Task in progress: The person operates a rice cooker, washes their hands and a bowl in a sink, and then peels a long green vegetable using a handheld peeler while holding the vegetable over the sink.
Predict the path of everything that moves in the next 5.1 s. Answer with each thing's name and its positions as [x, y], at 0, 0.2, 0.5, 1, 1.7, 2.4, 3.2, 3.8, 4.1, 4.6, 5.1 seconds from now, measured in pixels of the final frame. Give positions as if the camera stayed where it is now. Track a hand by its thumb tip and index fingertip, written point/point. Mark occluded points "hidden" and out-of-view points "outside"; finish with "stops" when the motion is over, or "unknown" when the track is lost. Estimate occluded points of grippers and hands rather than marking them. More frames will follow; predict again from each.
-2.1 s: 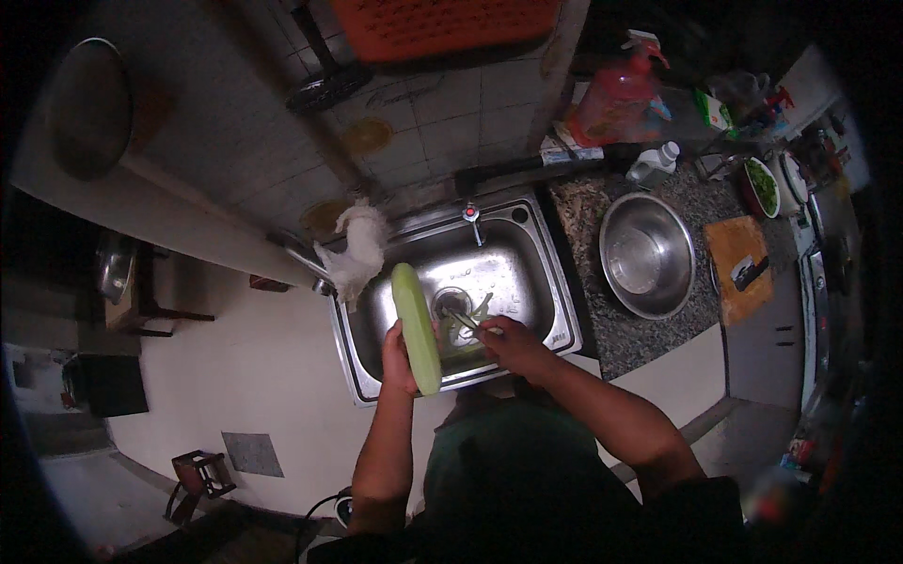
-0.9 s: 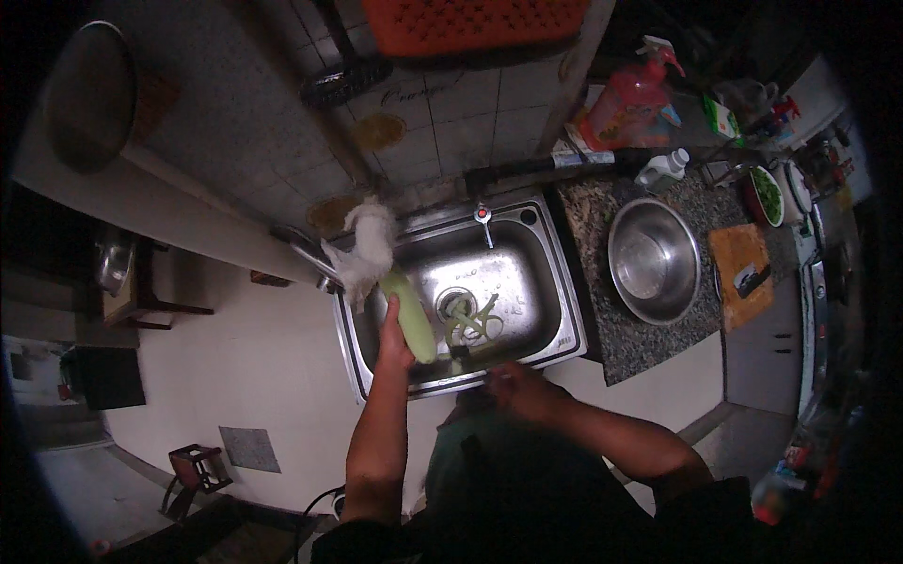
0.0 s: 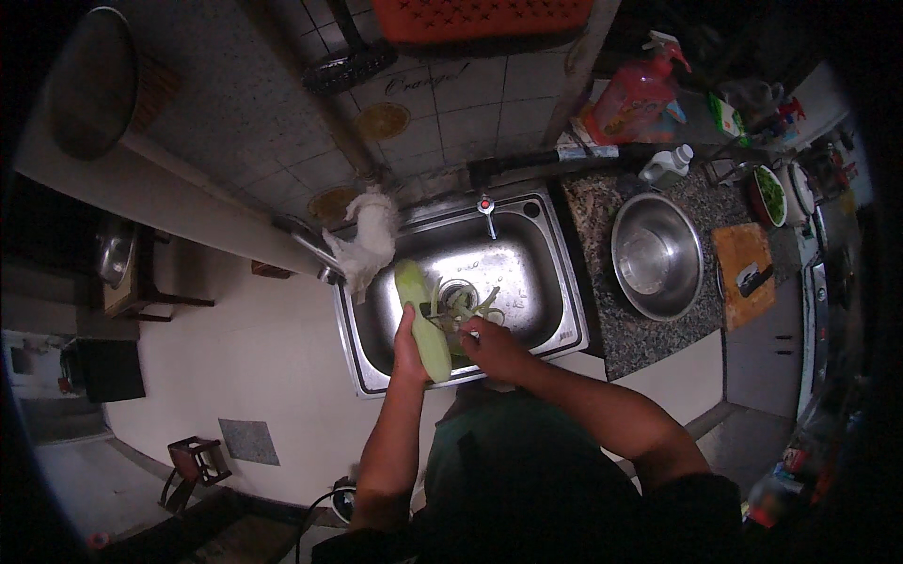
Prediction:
long pale green gourd: [423, 321] [420, 310] [408, 311] [432, 328] [411, 311] [437, 336] [416, 340] [397, 320] [402, 331] [433, 328] [410, 313]
metal vegetable peeler: [447, 320] [458, 339] [473, 356] [459, 292] [466, 362] [488, 292] [490, 304] [458, 309] [469, 324] [465, 323] [473, 355]
left hand: [406, 306]/[432, 303] [402, 293]/[424, 286] [388, 297]/[411, 291] [409, 319]/[440, 315] [393, 301]/[416, 295] [450, 362]/[425, 316] [407, 350]/[423, 329] [379, 326]/[404, 308] [379, 326]/[407, 317] [419, 320]/[445, 316] [393, 300]/[414, 298]
right hand: [462, 337]/[466, 331] [472, 358]/[477, 352] [494, 371]/[492, 365] [472, 311]/[475, 303] [484, 381]/[487, 369] [500, 322]/[500, 316] [478, 344]/[478, 337] [451, 357]/[466, 333] [492, 343]/[494, 329] [480, 336]/[483, 333] [494, 368]/[493, 366]

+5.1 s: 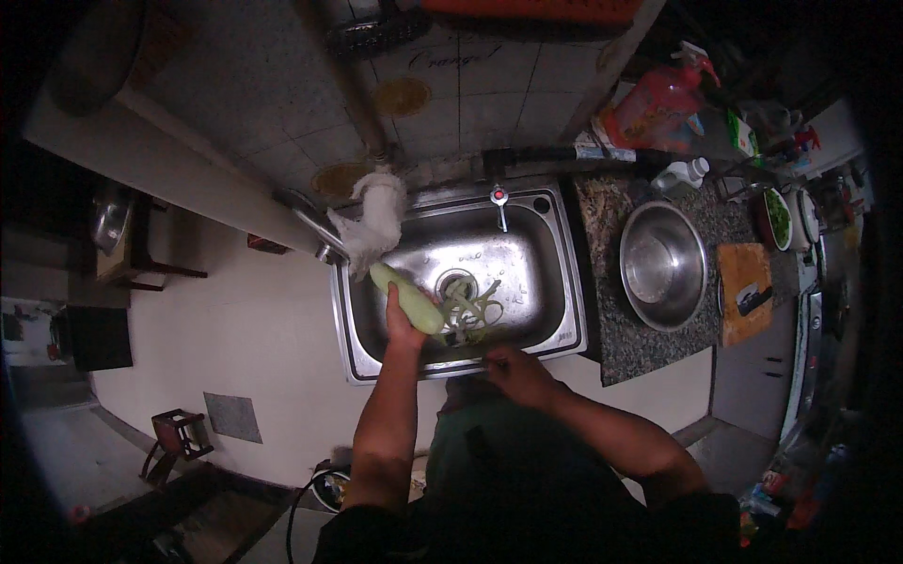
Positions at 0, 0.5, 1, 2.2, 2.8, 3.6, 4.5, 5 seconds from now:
long pale green gourd: [409, 299] [427, 305] [413, 302] [409, 300] [413, 302] [421, 302] [424, 298] [405, 293]
metal vegetable peeler: [471, 348] [453, 304] [463, 350] [480, 335] [451, 330] [452, 312] [452, 306] [479, 352]
left hand: [393, 284]/[415, 284] [409, 294]/[435, 295] [403, 287]/[420, 287] [390, 287]/[412, 287] [402, 286]/[421, 288] [408, 288]/[431, 291] [411, 289]/[431, 286] [390, 281]/[408, 279]
right hand: [492, 364]/[491, 361] [467, 316]/[470, 312] [482, 362]/[484, 358] [493, 357]/[491, 350] [472, 346]/[474, 340] [468, 328]/[471, 320] [469, 321]/[470, 316] [496, 365]/[496, 360]

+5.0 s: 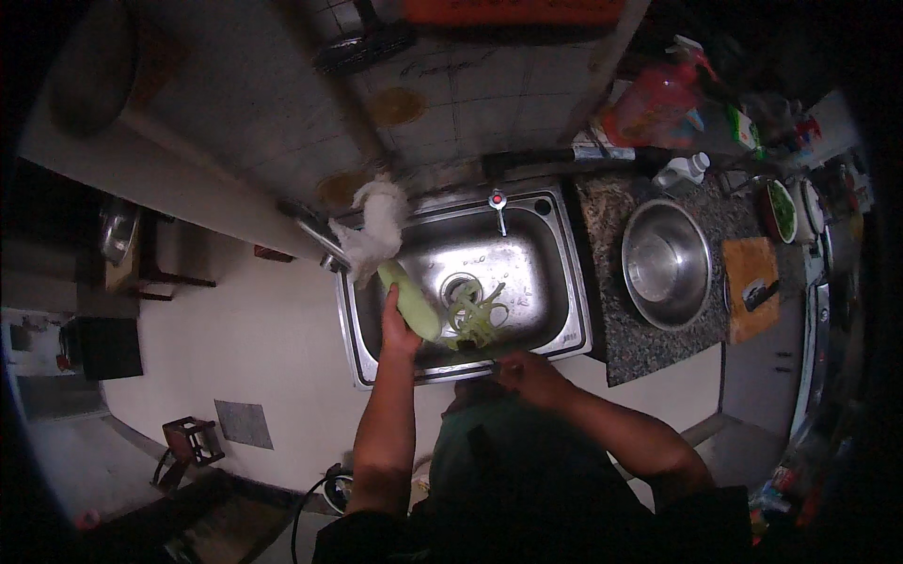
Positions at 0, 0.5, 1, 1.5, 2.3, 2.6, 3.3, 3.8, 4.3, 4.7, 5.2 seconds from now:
long pale green gourd: [409, 299] [423, 305] [412, 301] [419, 297] [416, 301] [412, 301] [412, 308] [416, 304] [419, 327] [447, 356] [436, 344]
metal vegetable peeler: [483, 355] [453, 318] [472, 327] [459, 335] [463, 346] [478, 332] [478, 327] [470, 352] [496, 326] [487, 271] [509, 302]
left hand: [394, 287]/[412, 285] [412, 289]/[434, 289] [393, 287]/[414, 284] [401, 285]/[420, 282] [399, 283]/[418, 281] [394, 287]/[414, 285] [392, 292]/[413, 286] [396, 285]/[419, 286] [423, 341]/[424, 321] [433, 348]/[451, 328] [394, 358]/[444, 341]
right hand: [500, 369]/[500, 363] [473, 333]/[475, 325] [492, 344]/[491, 340] [482, 348]/[483, 342] [488, 360]/[488, 351] [496, 351]/[494, 346] [499, 346]/[499, 340] [491, 366]/[493, 354] [509, 344]/[509, 350] [489, 288]/[485, 299] [492, 337]/[488, 331]

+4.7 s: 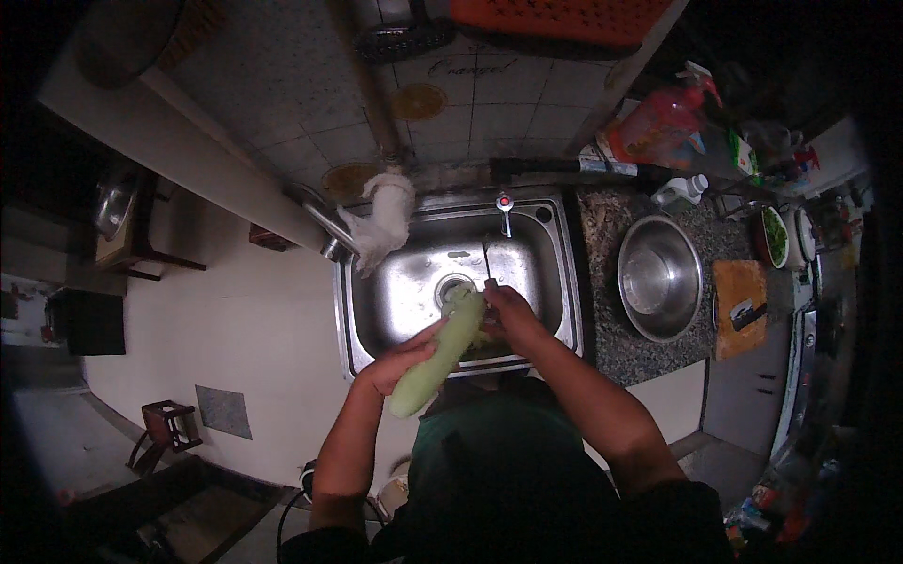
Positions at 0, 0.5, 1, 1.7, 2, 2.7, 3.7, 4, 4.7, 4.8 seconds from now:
long pale green gourd: [443, 352] [432, 340] [452, 331] [438, 316] [443, 319] [439, 324] [443, 316] [434, 314] stops
metal vegetable peeler: [488, 272] [506, 305] [488, 304] [482, 359] [477, 294] [482, 302] [480, 359] [478, 347] [456, 308] [467, 311]
left hand: [432, 343]/[449, 326] [390, 351]/[441, 338] [433, 322]/[461, 319] [419, 305]/[445, 301] [423, 308]/[452, 308] [442, 321]/[428, 299] [424, 300]/[447, 296] [413, 295]/[436, 292] [417, 303]/[434, 297] [420, 304]/[430, 295]
right hand: [489, 289]/[483, 299] [488, 337]/[483, 331] [497, 337]/[504, 324] [500, 371]/[502, 367] [489, 316]/[493, 319] [494, 321]/[496, 322] [495, 373]/[499, 369] [495, 369]/[500, 370] [467, 325]/[472, 325] [480, 332]/[483, 330]

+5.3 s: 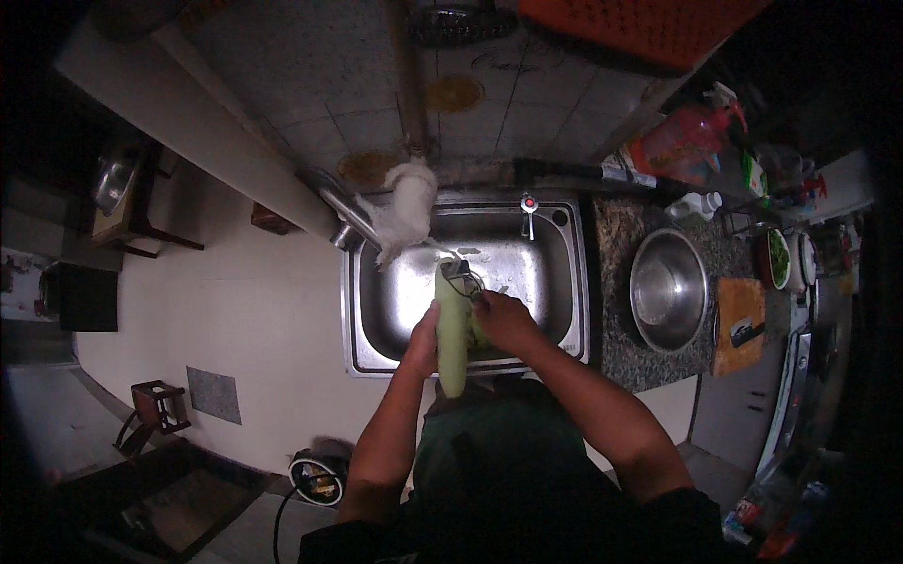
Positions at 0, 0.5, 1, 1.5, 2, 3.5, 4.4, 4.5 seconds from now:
long pale green gourd: [451, 327] [428, 308] [440, 316] [413, 307] [431, 314] [411, 327] [386, 306] [390, 305]
metal vegetable peeler: [466, 283] [470, 348] [460, 295] [476, 346] [452, 290] [457, 299] [503, 324] [504, 327]
left hand: [435, 303]/[459, 305] [407, 286]/[430, 289] [423, 290]/[449, 299] [392, 283]/[415, 285] [411, 295]/[435, 296] [410, 330]/[416, 302] [389, 326]/[386, 291] [392, 326]/[390, 291]
right hand: [478, 304]/[483, 306] [481, 360]/[489, 358] [469, 314]/[475, 322] [493, 366]/[493, 363] [465, 315]/[470, 315] [490, 315]/[486, 294] [505, 337]/[506, 332] [503, 341]/[506, 338]

